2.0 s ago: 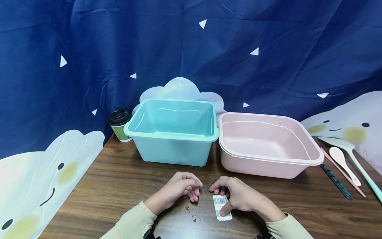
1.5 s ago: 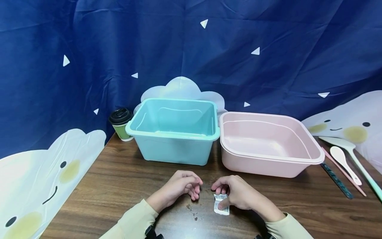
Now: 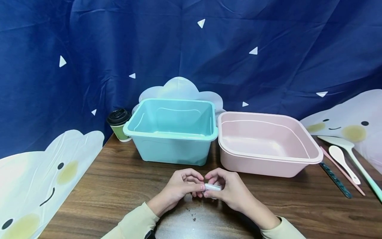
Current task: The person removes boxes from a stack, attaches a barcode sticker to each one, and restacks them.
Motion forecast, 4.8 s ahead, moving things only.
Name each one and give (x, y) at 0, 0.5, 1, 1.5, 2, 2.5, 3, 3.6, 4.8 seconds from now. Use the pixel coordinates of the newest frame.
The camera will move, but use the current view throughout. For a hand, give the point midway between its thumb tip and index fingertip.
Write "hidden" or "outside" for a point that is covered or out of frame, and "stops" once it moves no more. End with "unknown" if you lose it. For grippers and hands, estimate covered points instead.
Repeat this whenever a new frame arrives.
barcode sticker: (211, 187) (210, 186) (210, 184) (206, 184) (208, 184) (211, 182) (215, 177) (211, 177) (187, 160)
barcode sticker: hidden hidden hidden (208, 192) (209, 195) (209, 197) (208, 203) (208, 210) (208, 210)
white sticker backing paper: (213, 187) (212, 186) (210, 186) (208, 190) (209, 193) (210, 193) (211, 198) (208, 207) (208, 207)
left hand: (209, 184) (209, 184) (208, 181) (207, 180) (208, 182) (209, 183) (210, 188) (210, 182) (188, 158)
right hand: (209, 188) (209, 187) (208, 185) (212, 177) (214, 175) (217, 174) (221, 170) (220, 170) (197, 162)

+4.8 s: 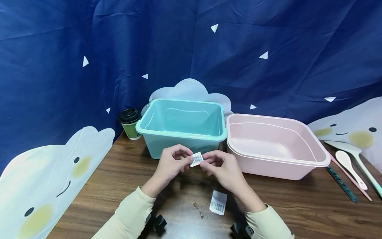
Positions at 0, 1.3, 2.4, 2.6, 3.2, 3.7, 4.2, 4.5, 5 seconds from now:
barcode sticker: (196, 159) (185, 152) stops
left hand: (198, 157) (185, 151) (185, 152) (185, 152) (185, 153) (185, 153) (185, 153) (185, 154) (204, 173)
right hand: (206, 161) (194, 155) (193, 156) (193, 157) (192, 157) (192, 157) (192, 157) (194, 157) (216, 166)

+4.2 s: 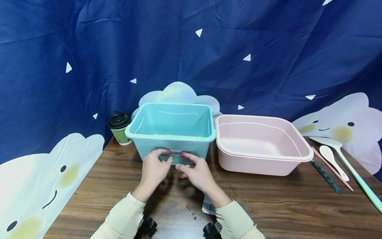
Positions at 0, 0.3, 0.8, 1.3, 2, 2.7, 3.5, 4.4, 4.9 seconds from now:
barcode sticker: (208, 208) (208, 208) (208, 208) (208, 208) (208, 204) (209, 203) (213, 184) stops
white sticker backing paper: (208, 205) (208, 205) (208, 205) (208, 205) (209, 200) (209, 199) (213, 188) stops
left hand: (176, 155) (176, 156) (195, 174) (210, 191) (212, 193) (212, 194) (212, 182) stops
right hand: (183, 159) (185, 158) (206, 166) (220, 186) (218, 190) stops

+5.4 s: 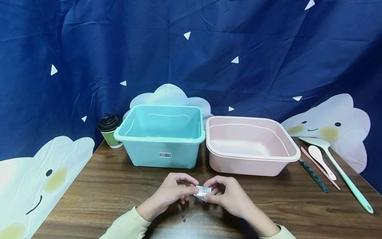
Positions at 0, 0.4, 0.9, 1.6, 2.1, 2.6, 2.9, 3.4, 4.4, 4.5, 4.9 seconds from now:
barcode sticker: (204, 191) (203, 193) (202, 191) (202, 189) (200, 193) (198, 188) (199, 187) (205, 184) (235, 179) (237, 177) (243, 177)
white sticker backing paper: (201, 195) (201, 198) (200, 198) (199, 200) (198, 205) (200, 213) (201, 207) (205, 209) stops
left hand: (203, 187) (205, 191) (204, 190) (203, 187) (201, 187) (200, 184) (200, 183) (206, 180) (236, 176) (238, 175) (241, 174)
right hand: (208, 194) (208, 195) (208, 194) (208, 191) (206, 194) (206, 201) (210, 200) (218, 183) (244, 175) (247, 175) (252, 175)

